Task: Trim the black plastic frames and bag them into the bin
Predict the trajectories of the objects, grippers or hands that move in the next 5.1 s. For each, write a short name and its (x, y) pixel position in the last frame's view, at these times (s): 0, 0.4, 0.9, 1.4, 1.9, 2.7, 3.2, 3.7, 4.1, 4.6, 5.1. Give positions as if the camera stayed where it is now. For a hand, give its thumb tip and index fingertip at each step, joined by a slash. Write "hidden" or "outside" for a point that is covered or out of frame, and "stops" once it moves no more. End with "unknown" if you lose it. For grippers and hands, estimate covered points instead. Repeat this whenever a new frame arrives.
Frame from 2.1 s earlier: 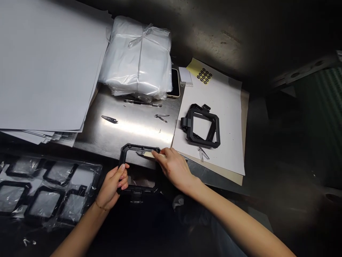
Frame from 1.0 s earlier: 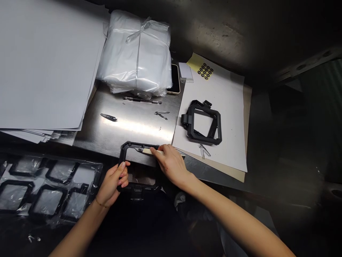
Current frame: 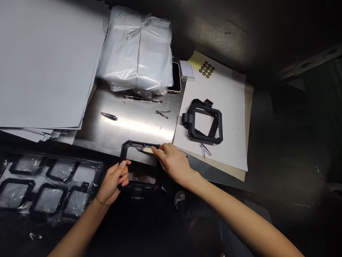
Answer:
cream-handled trimming knife: (159, 152) (157, 149) (156, 147) (152, 146) (157, 148) (151, 151) (153, 146) (151, 145) (151, 147) (151, 150) (151, 151)
right hand: (159, 155)/(152, 147) (157, 151)/(149, 145) (156, 147)/(152, 141) (154, 147)/(149, 144) (157, 149)/(152, 151) (147, 152)/(147, 154) (154, 148)/(150, 147) (154, 145)/(150, 145) (153, 148)/(151, 150) (152, 150)/(155, 155) (163, 159)/(150, 154)

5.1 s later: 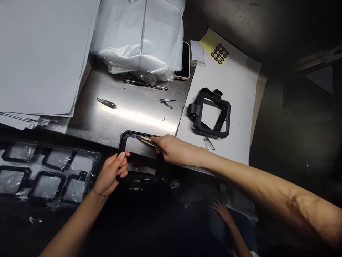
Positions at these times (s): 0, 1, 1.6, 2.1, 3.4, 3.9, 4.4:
black plastic frame: (139, 156) (140, 156) (140, 157) (141, 158) (91, 180) (89, 199) (85, 226)
cream-handled trimming knife: (152, 143) (154, 156) (164, 127) (162, 132) stops
clear plastic bag: hidden hidden hidden hidden (123, 38) (86, 4) (73, 193)
left hand: (125, 152)/(131, 156) (125, 152)/(131, 155) (125, 152)/(130, 155) (125, 152)/(129, 155) (44, 173)/(65, 175) unknown
right hand: (165, 152)/(152, 147) (149, 153)/(149, 157) (158, 126)/(153, 120) (131, 136)/(131, 138) (115, 49)/(116, 45) (89, 11)/(94, 29) (98, 138)/(118, 148)

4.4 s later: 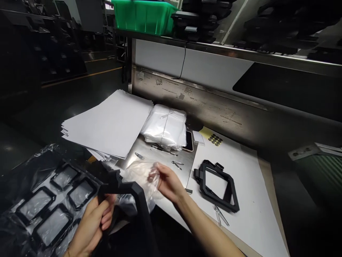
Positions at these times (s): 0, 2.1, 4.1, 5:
black plastic frame: (126, 218) outside (91, 207) (91, 208)
clear plastic bag: (138, 184) (83, 244) (91, 207) (91, 208)
left hand: (116, 194)/(109, 204) (68, 251)/outside (96, 219)/(91, 210) (90, 223)/(86, 215)
right hand: (153, 165)/(155, 174) outside unknown

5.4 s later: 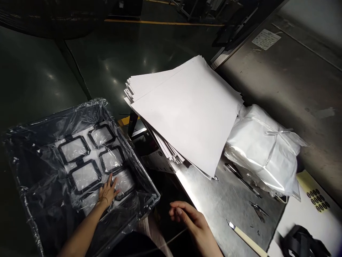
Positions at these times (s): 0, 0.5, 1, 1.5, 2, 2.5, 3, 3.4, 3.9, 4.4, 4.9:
bagged black frame: (95, 201) (97, 208) (97, 207) (96, 204) (99, 209) (98, 207) (99, 201) stops
bagged black frame: (85, 176) (85, 176) (85, 176) (85, 176) (85, 176) (85, 176) (85, 176) (85, 179) (84, 175) (86, 168) (87, 169)
left hand: (117, 189)/(116, 179) (112, 192)/(110, 190) (113, 193)/(110, 190) (114, 190)/(110, 188) (113, 194)/(112, 191) (94, 187)/(91, 187) (88, 189)/(84, 187) (81, 171)/(78, 168) (74, 172)/(69, 169) (83, 174)/(77, 172) (99, 193)/(97, 187)
right hand: (176, 208)/(169, 207) (176, 210)/(170, 210) (176, 209)/(170, 209) (173, 210)/(166, 211) (182, 213)/(176, 213) (177, 210)/(171, 211) (176, 211)/(170, 212) (169, 211)/(164, 214) (166, 208)/(161, 211) (160, 207)/(155, 211) (155, 208)/(151, 213)

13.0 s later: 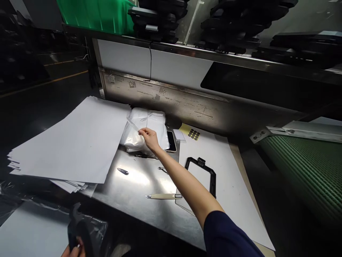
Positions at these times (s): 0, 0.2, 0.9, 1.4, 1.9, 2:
black plastic frame: hidden (54, 250) outside outside outside outside
clear plastic bag: (134, 130) (131, 139) (106, 248) (103, 212) (128, 240) (132, 254)
right hand: (137, 130)/(137, 130) (126, 146)/(124, 149) (121, 248)/(130, 239) (95, 239)/(101, 243) outside outside

